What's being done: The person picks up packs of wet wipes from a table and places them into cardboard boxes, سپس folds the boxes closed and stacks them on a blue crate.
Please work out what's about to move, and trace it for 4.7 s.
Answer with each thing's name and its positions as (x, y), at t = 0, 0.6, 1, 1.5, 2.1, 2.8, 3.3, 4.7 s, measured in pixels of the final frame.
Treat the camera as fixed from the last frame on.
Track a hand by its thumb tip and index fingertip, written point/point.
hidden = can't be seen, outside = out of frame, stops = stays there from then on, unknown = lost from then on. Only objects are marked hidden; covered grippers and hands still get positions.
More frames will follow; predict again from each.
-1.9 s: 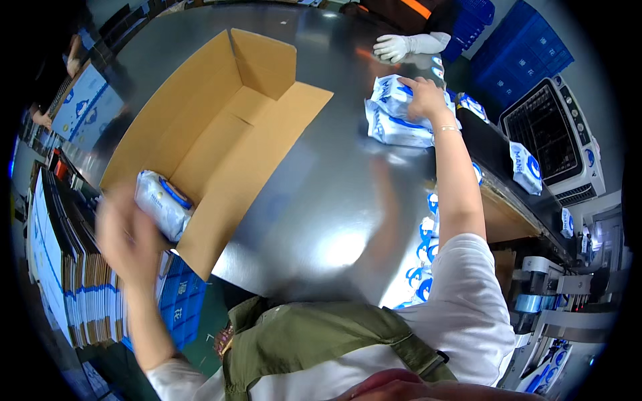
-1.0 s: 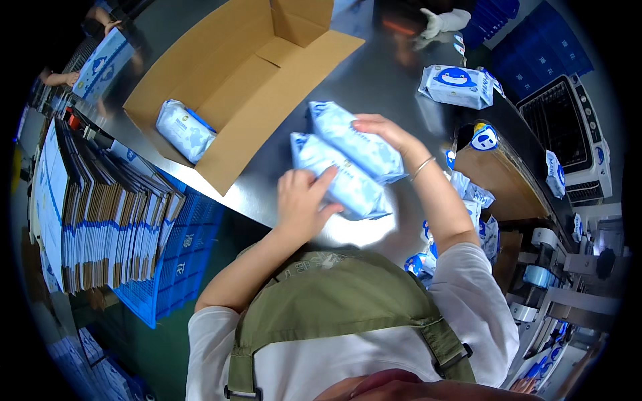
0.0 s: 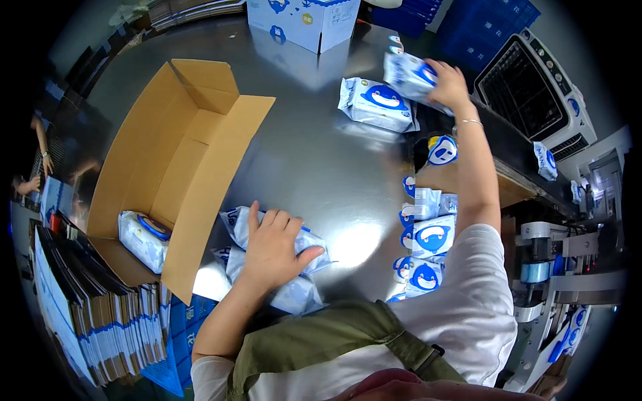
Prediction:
blue and white cardboard box: (179, 175) (179, 175) (179, 175) (179, 175) (157, 185) (131, 282) (31, 228) (31, 228)
blue and white cardboard box: hidden hidden hidden hidden (63, 324) (63, 324) (60, 295) (192, 218)
pack of wet wipes: (276, 284) (273, 292) (277, 275) (309, 206) (165, 185) hidden hidden hidden
pack of wet wipes: (278, 239) (280, 251) (287, 244) (315, 214) (154, 180) hidden hidden hidden
pack of wet wipes: (378, 105) (336, 221) (340, 180) (366, 177) (191, 129) hidden hidden hidden
pack of wet wipes: (416, 78) (339, 184) (353, 150) (401, 154) (202, 107) hidden hidden hidden
left hand: (319, 251)/(298, 226) (321, 277)/(306, 245) (252, 307)/(245, 292) (303, 301)/(239, 258) (205, 226)/(165, 211) (114, 275)/(94, 258) (77, 339)/(77, 353) (140, 258)/(136, 225)
right hand: (433, 99)/(425, 62) (361, 217)/(343, 175) (349, 161)/(345, 133) (431, 164)/(410, 130) (221, 121)/(230, 102) (276, 268)/(284, 223) (210, 251)/(194, 237) (248, 186)/(238, 171)

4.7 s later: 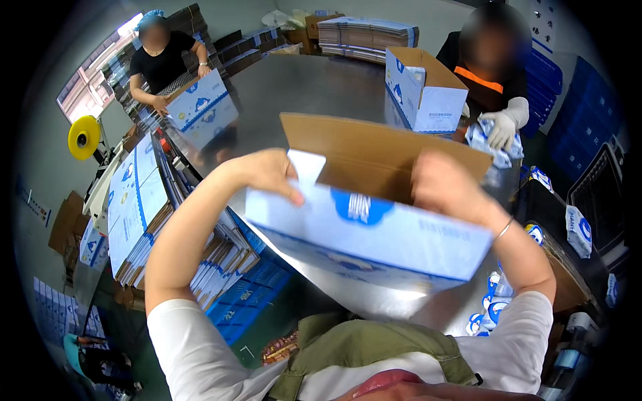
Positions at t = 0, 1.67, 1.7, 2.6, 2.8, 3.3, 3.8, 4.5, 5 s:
blue and white cardboard box: (369, 206) (357, 207) (356, 207) (342, 183) (343, 183) (346, 189) (353, 192) (363, 184) (337, 166)
pack of wet wipes: hidden hidden hidden (572, 217) (572, 217) (572, 217) (474, 215) (281, 194) (281, 194)
left hand: (296, 211)/(294, 189) (284, 174)/(275, 173) (283, 175)/(275, 173) (264, 166)/(260, 164) (265, 165)/(261, 163) (265, 167)/(259, 165) (274, 165)/(262, 162) (274, 162)/(272, 162) (352, 207)/(352, 194)
right hand: (422, 202)/(423, 189) (398, 250)/(395, 220) (400, 246)/(397, 214) (413, 245)/(423, 227) unknown

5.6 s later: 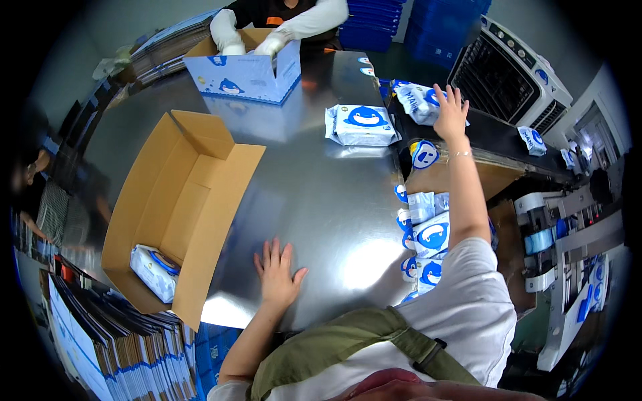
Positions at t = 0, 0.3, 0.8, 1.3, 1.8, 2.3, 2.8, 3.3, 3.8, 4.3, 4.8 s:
pack of wet wipes: (361, 125) (361, 125) (361, 125) (252, 227) (253, 281) (265, 285) (263, 286) (263, 301) (247, 326) (282, 290) (154, 224)
pack of wet wipes: (423, 102) (374, 100) (278, 260) (305, 199) (281, 248) (276, 247) (277, 246) (284, 266) (292, 267) (306, 264) (167, 193)
pack of wet wipes: hidden (352, 133) (352, 133) (352, 133) (352, 133) (352, 133) (352, 133) (340, 213) (351, 186) (311, 243) (172, 161)
pack of wet wipes: hidden hidden hidden (530, 156) (530, 156) (530, 156) (380, 99) (338, 179) (357, 160) (317, 225) (120, 211)
left hand: (305, 270)/(288, 245) (304, 270)/(287, 246) (305, 280)/(259, 249) (274, 249)/(269, 252) (311, 299)/(313, 297) (306, 244)/(290, 226) (308, 247)/(288, 231) (315, 274)/(298, 254) (246, 311)/(223, 300) (288, 310)/(262, 288) (166, 228)/(157, 237)
right hand: (446, 118)/(436, 85) (380, 112)/(372, 80) (343, 253)/(319, 221) (332, 172)/(327, 176) (301, 223)/(293, 225) (329, 193)/(327, 170) (398, 108)/(386, 78) (372, 190)/(347, 159) (356, 166)/(350, 138) (368, 190)/(346, 161) (206, 116)/(206, 100)

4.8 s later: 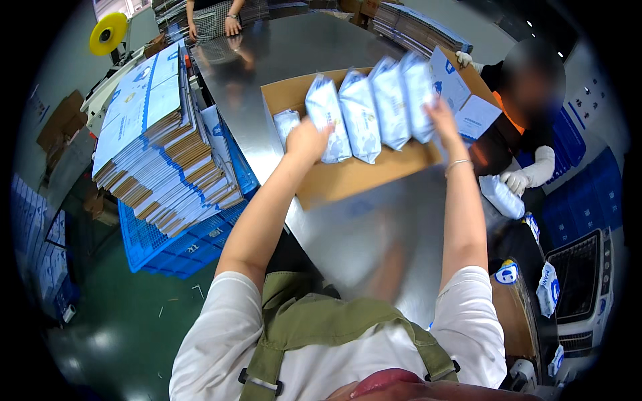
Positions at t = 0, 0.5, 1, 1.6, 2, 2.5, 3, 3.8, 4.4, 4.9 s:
blue and white cardboard box: (356, 135) (341, 178) (286, 97) (217, 35) (217, 35) (217, 35) (217, 35) (217, 35) hidden hidden
blue and white cardboard box: (140, 105) (140, 105) (136, 104) (146, 69) (325, 113) (372, 163) (367, 160) (373, 171) (355, 173) (349, 155)
pack of wet wipes: (327, 118) (314, 149) hidden hidden hidden hidden hidden hidden hidden hidden
pack of wet wipes: (360, 115) (339, 164) hidden hidden hidden hidden hidden hidden hidden hidden
pack of wet wipes: (390, 104) (368, 174) hidden hidden hidden hidden hidden hidden hidden hidden
pack of wet wipes: (418, 97) (395, 188) hidden hidden hidden hidden hidden hidden hidden hidden
left hand: (336, 131)/(315, 127) (273, 174)/(266, 164) (119, 124)/(98, 127) (97, 100)/(98, 110) (292, 243)/(288, 233) (272, 140)/(288, 102) (317, 120)/(297, 82) (341, 201)/(343, 190) (286, 111)/(279, 109) (288, 104)/(280, 101)
right hand: (424, 105)/(428, 96) (424, 272)/(435, 244) (326, 151)/(340, 128) (326, 177)/(323, 171) (441, 128)/(423, 134) (398, 218)/(409, 213) (413, 182)/(425, 148) (379, 205)/(383, 191) (375, 230)/(377, 211) (375, 202)/(395, 179)

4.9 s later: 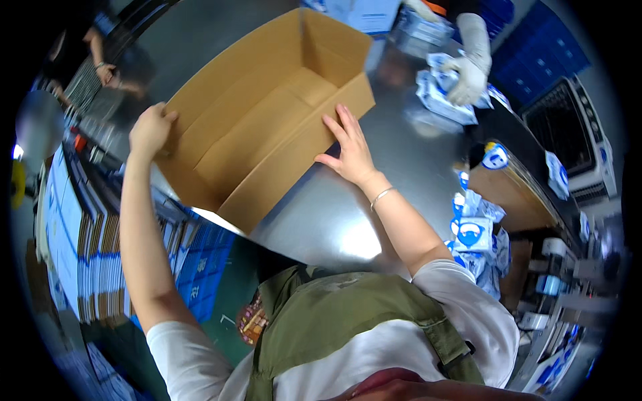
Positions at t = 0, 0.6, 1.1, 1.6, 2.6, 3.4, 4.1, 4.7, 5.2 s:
blue and white cardboard box: (266, 120) (256, 116) (257, 124) (277, 131) (279, 131) (267, 124) stops
pack of wet wipes: (557, 174) (557, 174) (557, 174) (433, 139) (203, 171) stops
pack of wet wipes: hidden (463, 104) (463, 104) (463, 104) (463, 104) (463, 104) (401, 212) (402, 200) (371, 229)
pack of wet wipes: hidden hidden hidden hidden (563, 183) (513, 114) (421, 172) (416, 164) (393, 189)
left hand: (173, 114)/(165, 115) (166, 118)/(164, 114) (167, 123)/(163, 121) (179, 115)/(166, 120) (165, 109)/(154, 101) (369, 221)/(362, 188) (357, 220)/(350, 189) (384, 220)/(403, 178) (357, 253)/(361, 189)
right hand: (319, 154)/(327, 120) (370, 167)/(375, 146) (404, 136)/(408, 107) (431, 159)/(438, 130) (368, 179)/(375, 150) (519, 133)/(528, 101) (416, 232)/(416, 186) (409, 186)/(405, 141) (380, 180)/(375, 160)

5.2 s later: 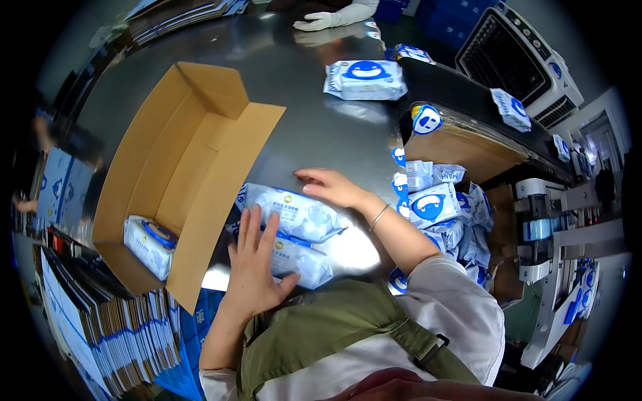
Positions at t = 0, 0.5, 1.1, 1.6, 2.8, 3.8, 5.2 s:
blue and white cardboard box: (186, 180) (186, 180) (186, 180) (186, 180) (175, 172) (229, 217) hidden
blue and white cardboard box: hidden hidden hidden (73, 325) (73, 325) (73, 325) (89, 215)
pack of wet wipes: (283, 259) (291, 254) (284, 257) (264, 273) (146, 217) (167, 247) hidden
pack of wet wipes: (291, 213) (299, 210) (291, 211) (284, 226) (284, 226) (214, 223) hidden
pack of wet wipes: (365, 80) (365, 80) (365, 80) (349, 160) (187, 141) (257, 217) hidden
pack of wet wipes: (511, 109) (465, 81) (348, 65) (349, 124) (196, 115) (295, 215) hidden
left hand: (296, 276)/(274, 218) (321, 225)/(296, 190) (319, 224)/(297, 189) (302, 271)/(285, 235) (191, 221)/(155, 213) (203, 249)/(213, 209) (128, 329)/(120, 336)
right hand: (304, 194)/(297, 174) (478, 96)/(479, 65) (362, 79)/(349, 52) (358, 144)/(351, 99) (224, 126)/(221, 115) (318, 269)/(317, 254) (182, 135)/(167, 139)

